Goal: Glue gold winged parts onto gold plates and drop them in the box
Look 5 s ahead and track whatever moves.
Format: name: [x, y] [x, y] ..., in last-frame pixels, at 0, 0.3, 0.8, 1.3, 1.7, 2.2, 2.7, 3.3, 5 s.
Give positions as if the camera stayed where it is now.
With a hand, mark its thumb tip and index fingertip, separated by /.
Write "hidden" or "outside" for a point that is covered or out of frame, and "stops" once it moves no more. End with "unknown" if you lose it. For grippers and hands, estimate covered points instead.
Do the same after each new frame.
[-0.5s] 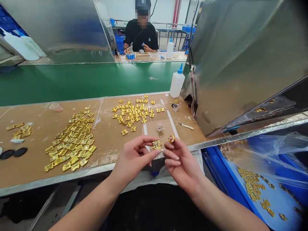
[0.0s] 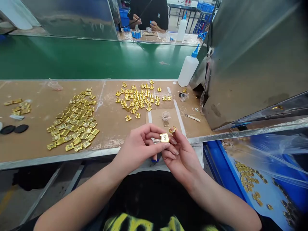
gold rectangular plate: [164, 138] [164, 139] [164, 139] [158, 132] [148, 129] [151, 133] [162, 139] [159, 140] hidden
gold winged ring part: [172, 130] [170, 130] [171, 133] [164, 128] [165, 130] [174, 129] [168, 136] [160, 136] hidden
left hand: [172, 145]/[165, 136] [173, 146]/[165, 137] [170, 147]/[166, 138] [162, 137]/[156, 133] [154, 133]/[147, 129] [155, 137]/[149, 133] [167, 144]/[161, 139] [167, 145]/[158, 138] [107, 96]/[107, 93]
right hand: [175, 129]/[173, 131] [172, 130]/[171, 132] [171, 136]/[171, 138] [165, 131]/[163, 132] [166, 133]/[164, 134] [172, 131]/[174, 132] [169, 139]/[168, 138] [168, 142]/[160, 138] unknown

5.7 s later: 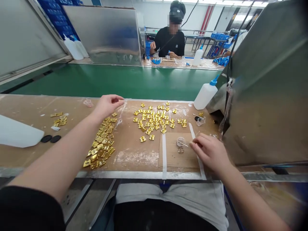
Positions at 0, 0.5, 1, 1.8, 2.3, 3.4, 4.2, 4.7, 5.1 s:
gold rectangular plate: [120, 101] [171, 146] [173, 151] [172, 153] [173, 152] [173, 153] [170, 152] [177, 157] [184, 163]
thin glue applicator stick: [185, 144] [180, 140] [186, 139] [179, 152] [189, 142] [180, 151] [185, 143] stops
left hand: [125, 103]/[124, 103] [176, 151]/[173, 142] [177, 157]/[174, 149] [178, 159]/[171, 152] [177, 159]/[173, 151] [177, 158]/[174, 150] [175, 158]/[168, 149] unknown
right hand: [189, 141]/[193, 144] [181, 137]/[187, 142] [189, 136]/[195, 144] [181, 149]/[185, 158] [189, 140]/[193, 150] [182, 146]/[186, 156] [185, 144]/[188, 143] outside outside

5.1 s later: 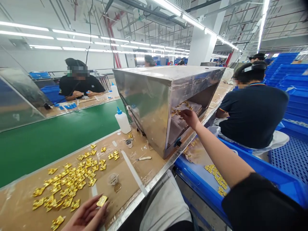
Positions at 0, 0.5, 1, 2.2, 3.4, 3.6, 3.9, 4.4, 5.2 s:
gold rectangular plate: [100, 208] [101, 215] outside outside outside outside outside outside outside
gold winged ring part: [180, 113] [124, 188] [74, 230] outside outside outside outside outside outside
right hand: [179, 112]/[180, 116] [136, 179]/[137, 180] [107, 199]/[108, 201] outside outside outside outside outside outside

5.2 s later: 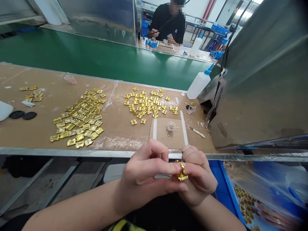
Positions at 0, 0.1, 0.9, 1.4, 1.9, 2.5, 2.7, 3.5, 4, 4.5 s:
gold rectangular plate: [182, 177] [177, 166] [157, 151] [135, 124] [137, 120] stops
gold winged ring part: [182, 168] [177, 159] [158, 149] [135, 122] [137, 118] stops
gold rectangular plate: hidden hidden hidden hidden [101, 98] [153, 125] [162, 133] stops
thin glue applicator stick: [175, 127] [175, 127] [175, 127] [175, 127] [174, 126] [176, 124] [177, 126] [168, 133] [168, 134] [175, 126]
left hand: [185, 184]/[181, 169] [179, 173]/[177, 162] [161, 163]/[160, 139] [137, 128]/[137, 122] [106, 102]/[101, 102] [155, 127]/[153, 124] [164, 136]/[162, 134] [164, 140]/[162, 130] stops
right hand: [175, 173]/[174, 170] [172, 162]/[172, 162] [170, 154]/[172, 147] [178, 128]/[182, 134] [174, 125]/[181, 134] [179, 120]/[184, 128] [183, 123]/[186, 132] [171, 131]/[174, 140] [173, 131]/[177, 141] [178, 124]/[184, 133]

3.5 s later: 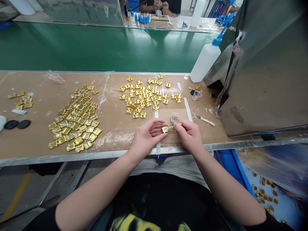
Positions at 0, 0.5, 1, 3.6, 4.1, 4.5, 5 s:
gold rectangular plate: [165, 130] [165, 130] [164, 130] [176, 145] [193, 172] [186, 168] [175, 157]
gold winged ring part: hidden hidden hidden hidden [215, 147] [200, 148] [194, 144]
thin glue applicator stick: [171, 127] [171, 128] [179, 117] stops
left hand: [168, 135]/[164, 124] [168, 135]/[164, 126] [168, 135]/[164, 125] [178, 152]/[176, 136] [196, 183]/[190, 150] [189, 178]/[182, 146] [182, 168]/[175, 145]
right hand: [175, 124]/[180, 134] [177, 124]/[183, 134] [183, 114]/[190, 124] unknown

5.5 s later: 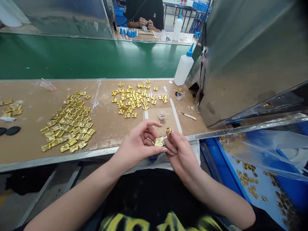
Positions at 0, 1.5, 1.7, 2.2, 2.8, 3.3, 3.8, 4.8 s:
gold rectangular plate: [159, 142] [160, 153] [161, 154] [164, 153] [169, 152] [162, 144] [163, 145] [164, 151]
gold winged ring part: [168, 131] [162, 148] [162, 149] [164, 147] [170, 147] [166, 141] [168, 143] [166, 145]
left hand: [168, 150]/[162, 128] [171, 162]/[167, 132] [171, 165]/[168, 134] [169, 162]/[164, 147] [172, 165]/[165, 143] [165, 150]/[167, 138] [168, 152]/[167, 139] [168, 159]/[163, 142]
right hand: [171, 130]/[173, 142] [164, 157]/[158, 155] [161, 158]/[158, 156] [164, 152]/[162, 151] [165, 151]/[165, 150] [173, 150]/[165, 143] [167, 148]/[165, 145] [163, 152]/[161, 148]

